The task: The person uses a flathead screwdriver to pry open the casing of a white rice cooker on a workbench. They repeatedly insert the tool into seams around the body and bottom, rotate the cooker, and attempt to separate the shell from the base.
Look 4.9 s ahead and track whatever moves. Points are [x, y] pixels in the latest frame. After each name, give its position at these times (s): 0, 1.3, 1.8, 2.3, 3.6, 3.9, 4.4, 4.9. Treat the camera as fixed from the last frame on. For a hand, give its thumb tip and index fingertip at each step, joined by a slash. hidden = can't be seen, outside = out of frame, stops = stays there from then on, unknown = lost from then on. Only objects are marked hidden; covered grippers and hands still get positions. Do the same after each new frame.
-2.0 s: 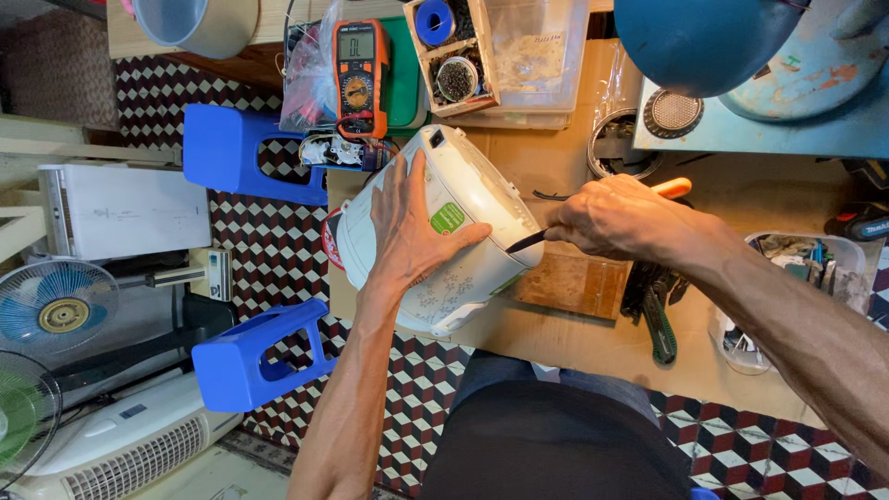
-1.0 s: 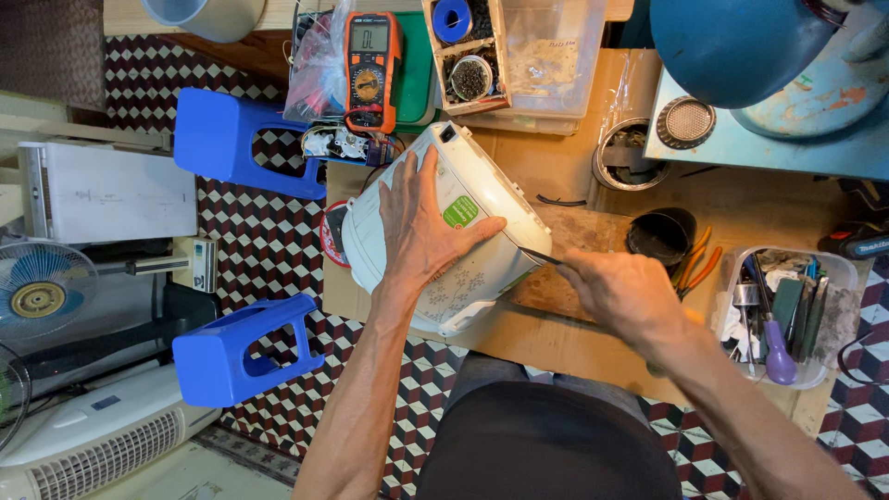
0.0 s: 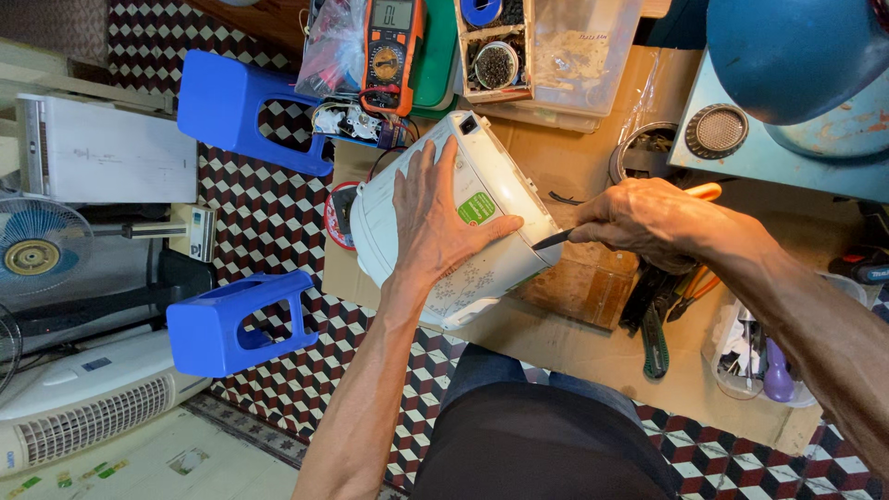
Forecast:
white rice cooker: [453, 222] [418, 238] [424, 250] [423, 269] [424, 286] [428, 291] [459, 329] [480, 328]
orange-handled knife: [628, 218] [581, 298] [576, 300] [590, 311] [605, 256] [594, 262] stops
left hand: [520, 228]/[449, 137] [495, 234]/[411, 152] [499, 244]/[412, 161] [505, 274]/[419, 189] [490, 272]/[412, 183] [481, 271]/[412, 188] [516, 306]/[449, 213] [534, 305]/[462, 211]
right hand: [575, 235]/[570, 225] [538, 287]/[541, 285] [534, 297]/[539, 301] [545, 324]/[550, 320] [624, 333]/[645, 293] [853, 492]/[865, 464] [819, 488]/[826, 478] [835, 465]/[844, 452]

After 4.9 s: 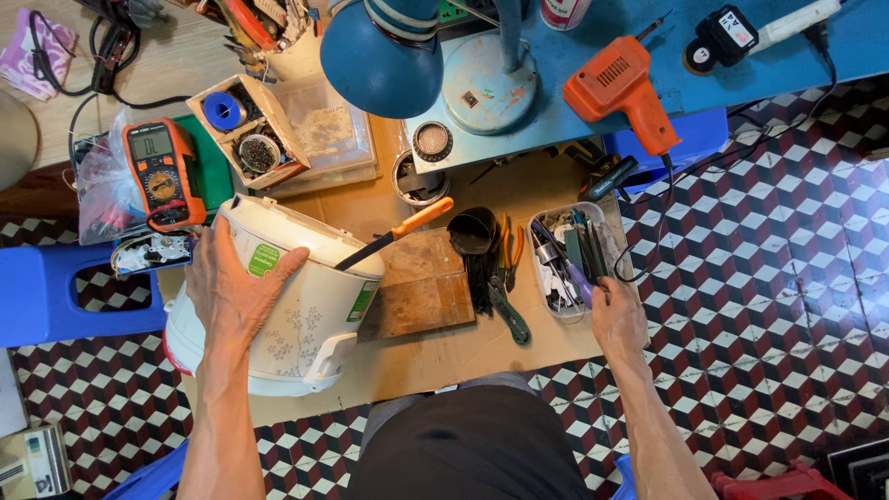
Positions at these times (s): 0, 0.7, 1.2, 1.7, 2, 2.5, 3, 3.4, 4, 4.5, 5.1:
white rice cooker: [276, 297] [284, 297] [285, 297] [276, 295] [281, 291] [276, 304] [278, 311] [278, 308] [314, 330] [330, 324] [317, 336]
blue-handled screwdriver: [547, 242] [547, 242] [547, 242] [549, 240] [549, 228] [588, 225] [560, 236] [353, 242] [252, 349] [292, 307] [305, 288]
left hand: [305, 256]/[219, 211] [324, 254]/[240, 209] [330, 251]/[244, 207] [298, 246]/[207, 206] [280, 246]/[187, 209] [297, 268]/[198, 232] [288, 294]/[180, 254] [155, 309]/[177, 273] outside [54, 335]/[90, 308] [84, 333]/[134, 319]
right hand: [597, 290]/[603, 280] [599, 274]/[604, 260] [583, 250]/[583, 244] [533, 227]/[537, 227] [518, 225]/[526, 218] [583, 217]/[586, 209] [530, 246]/[531, 235] [247, 286]/[262, 266] [119, 398]/[126, 374] [171, 356]/[171, 331] [188, 311]/[193, 304]

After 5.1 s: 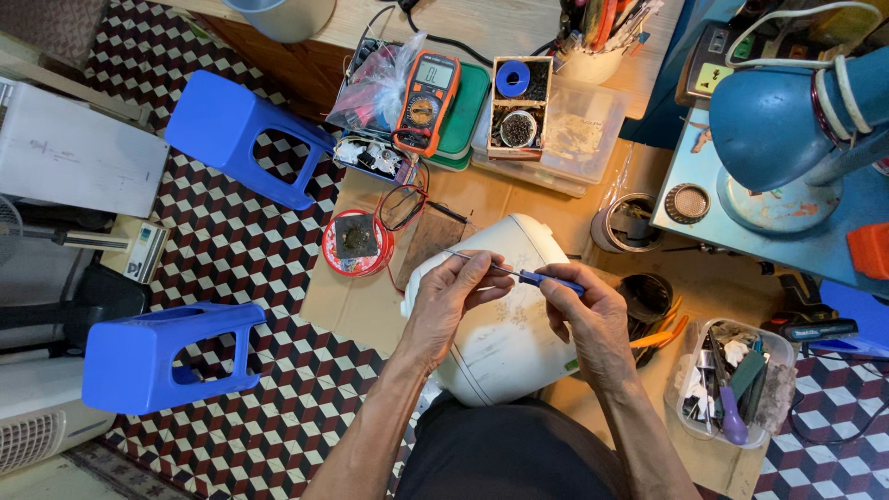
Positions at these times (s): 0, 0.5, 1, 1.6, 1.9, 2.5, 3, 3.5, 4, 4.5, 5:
blue-handled screwdriver: [520, 275] [534, 277] [497, 300] [555, 324] [738, 356] [642, 408] [628, 420] [612, 413] [615, 388] [612, 393] [614, 362]
left hand: [479, 258]/[500, 263] [477, 254]/[498, 257] [472, 276]/[502, 275] [535, 303]/[564, 300] [577, 350]/[552, 285] [576, 297]/[536, 243] [570, 297]/[531, 244] [559, 304]/[528, 245] [554, 292]/[524, 236] [559, 292]/[527, 235] [554, 281]/[524, 224]
right hand: [552, 283]/[543, 275] [566, 285]/[559, 277] [503, 328]/[513, 298] [560, 340]/[557, 328] [757, 367]/[710, 345] [635, 415]/[633, 392] [616, 426]/[620, 394] [596, 418]/[602, 390] [607, 395]/[605, 374] [600, 389]/[596, 378] [610, 360]/[599, 355]

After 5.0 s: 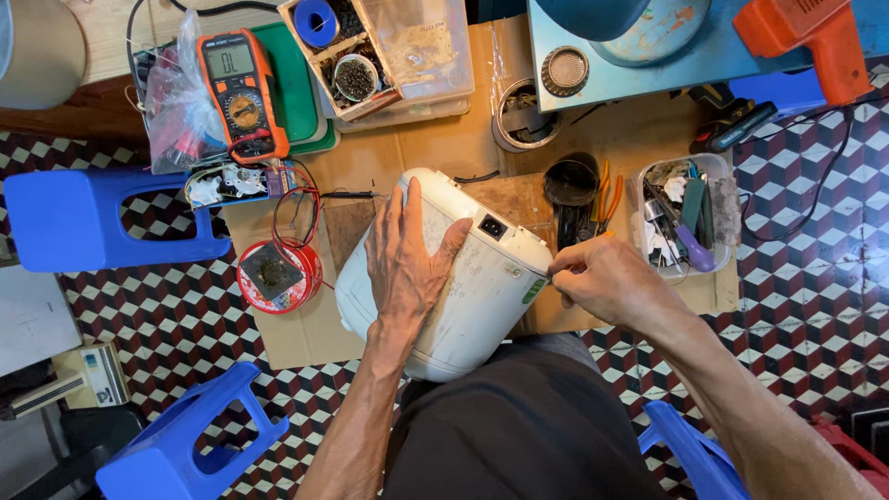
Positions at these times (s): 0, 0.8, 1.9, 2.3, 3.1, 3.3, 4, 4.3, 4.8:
white rice cooker: [443, 276] [446, 279] [447, 284] [425, 269] [378, 221] [374, 215] stops
blue-handled screwdriver: [567, 279] [546, 320] [624, 320] [624, 301] [537, 186] [526, 186] [503, 182] [498, 170] [488, 170]
left hand: [468, 231]/[409, 183] [477, 239]/[421, 194] [562, 284]/[512, 222] [480, 237]/[418, 176] [418, 152]/[381, 115] [418, 139]/[383, 103] [408, 133]/[374, 98] [405, 135]/[367, 98] [427, 179]/[362, 103]
right hand: [562, 278]/[551, 275] [540, 313]/[544, 293] [620, 316]/[608, 304] [619, 304]/[607, 289] [537, 194]/[526, 176] [520, 192]/[510, 181] [496, 190]/[487, 183] [491, 169]/[477, 168] [486, 169]/[471, 169]

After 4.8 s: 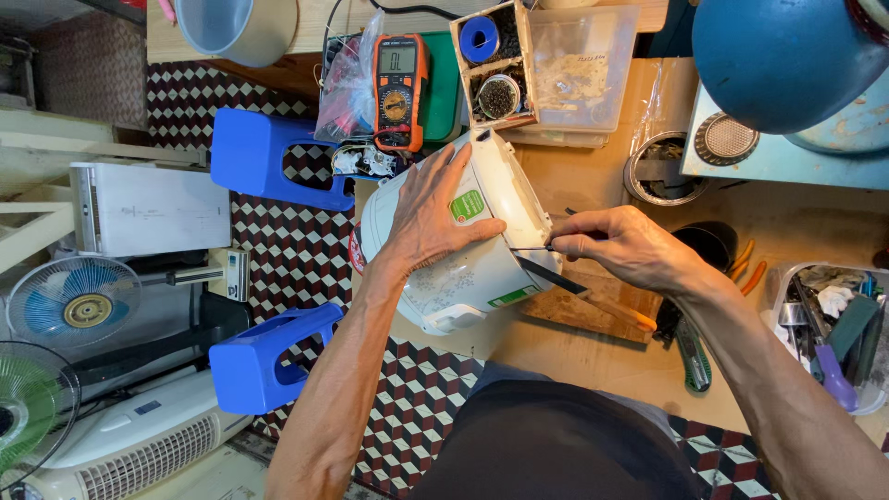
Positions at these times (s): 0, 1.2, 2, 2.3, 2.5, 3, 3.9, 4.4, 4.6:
orange-handled knife: [585, 293] [528, 318] [474, 383] [501, 385] [488, 386] [420, 378] [364, 408] [347, 412] [357, 395]
blue-handled screwdriver: [563, 246] [539, 252] [534, 270] [549, 280] [542, 279] [497, 293] [463, 304] [472, 285] [465, 285]
left hand: [500, 235]/[464, 147] [517, 277]/[552, 274] [503, 300]/[515, 318] [516, 307]/[520, 316] [508, 307]/[508, 324] [490, 308]/[490, 323] [460, 316]/[476, 327] [453, 324]/[460, 348] [456, 321]/[468, 341]
right hand: [559, 246]/[547, 238] [530, 255]/[533, 244] [528, 271]/[526, 254] [541, 279]/[541, 265] [537, 280]/[538, 270] [486, 289]/[498, 286] [455, 302]/[469, 295] [466, 284]/[487, 283] [454, 284]/[468, 276]

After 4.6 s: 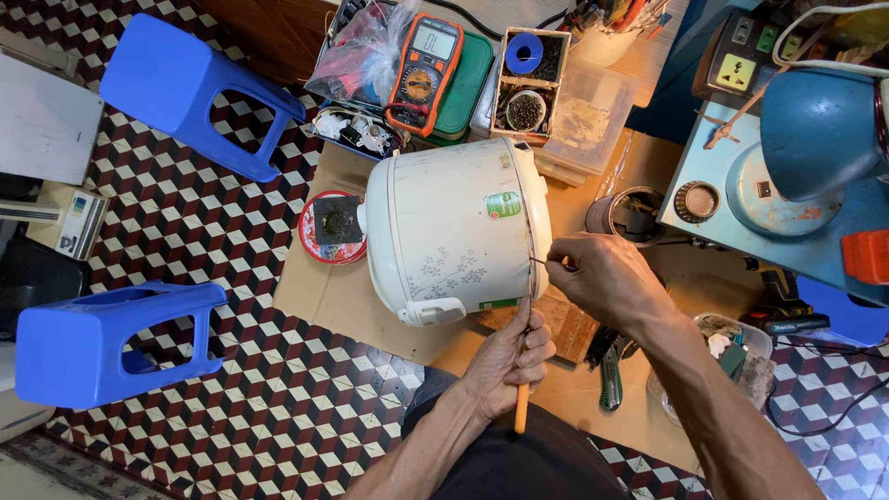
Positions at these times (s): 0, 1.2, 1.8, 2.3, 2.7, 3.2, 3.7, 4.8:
white rice cooker: [456, 231] [456, 231] [454, 228] [448, 238] [464, 264] [488, 272] [480, 287] [504, 258]
orange-handled knife: [528, 347] [492, 297] [683, 345] [652, 415] [600, 381] [613, 297] [616, 282] [629, 227]
blue-handled screwdriver: [567, 267] [584, 301] stops
left hand: [521, 304]/[533, 324] [484, 298]/[489, 298] [401, 178]/[376, 155] [438, 203]/[411, 178] [445, 296]/[393, 258] [386, 227]/[393, 233] [397, 234]/[434, 233] [440, 366]/[404, 351]
right hand: [549, 265]/[554, 261] [655, 267]/[648, 255] [640, 373]/[628, 372] [620, 432]/[610, 420] [579, 404]/[572, 382] [598, 319]/[597, 299] [593, 300]/[583, 286] [615, 255]/[605, 254]

